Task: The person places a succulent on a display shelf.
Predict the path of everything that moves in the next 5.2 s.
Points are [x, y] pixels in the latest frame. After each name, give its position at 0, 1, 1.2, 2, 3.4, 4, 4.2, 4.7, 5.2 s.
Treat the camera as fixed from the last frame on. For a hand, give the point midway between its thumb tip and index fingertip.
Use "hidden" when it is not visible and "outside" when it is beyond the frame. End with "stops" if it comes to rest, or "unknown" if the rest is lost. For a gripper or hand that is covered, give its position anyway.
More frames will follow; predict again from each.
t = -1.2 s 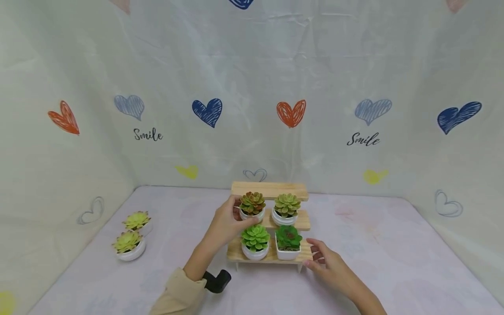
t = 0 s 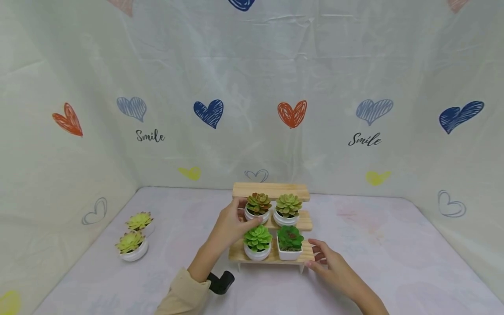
yellow-green succulent in round white pot: [132, 246] [132, 246] [132, 246] [132, 246] [132, 246] [135, 246] [135, 246] [135, 247] [144, 235]
left hand: [254, 210] [202, 215] [185, 216] [123, 230] [120, 248] [127, 249] [129, 249] [127, 251] [136, 239]

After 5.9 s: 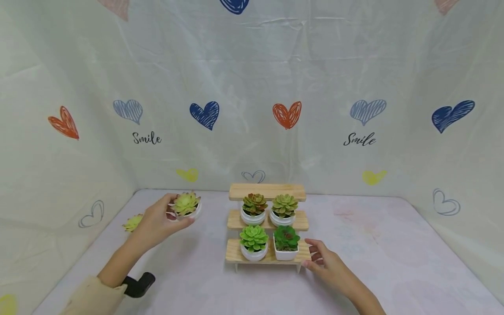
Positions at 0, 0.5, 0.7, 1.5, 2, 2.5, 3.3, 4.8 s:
yellow-green succulent in round white pot: [187, 207] [218, 188] [231, 181] [272, 174] [279, 179] stops
left hand: [183, 210] [214, 191] [227, 183] [271, 178] [277, 182] [277, 181] [256, 173] [153, 206]

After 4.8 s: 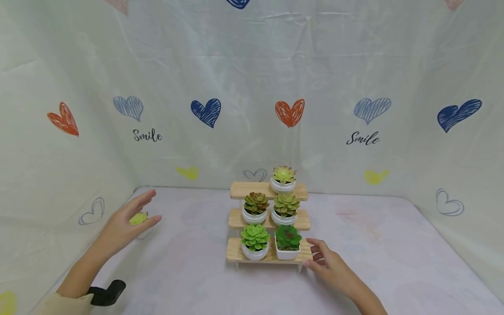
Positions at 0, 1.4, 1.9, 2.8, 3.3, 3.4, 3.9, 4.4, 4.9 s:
yellow-green succulent in square white pot: [140, 223] [140, 223] [140, 224] [140, 224] [141, 219] [142, 216] [157, 201] [182, 188] [216, 179]
left hand: [153, 205] [121, 221] [127, 227] [127, 227] [129, 223] [131, 221] [148, 204] [173, 190] [208, 180]

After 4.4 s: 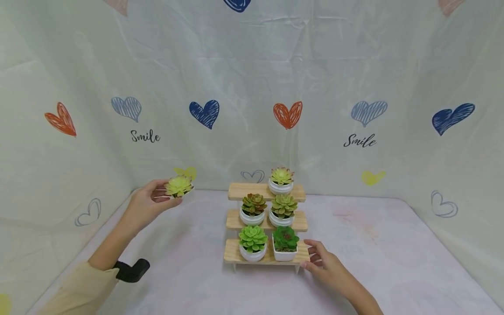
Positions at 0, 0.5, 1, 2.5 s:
yellow-green succulent in square white pot: [180, 189] [214, 180] [239, 175] [252, 178]
left hand: [171, 191] [206, 181] [232, 174] [245, 176]

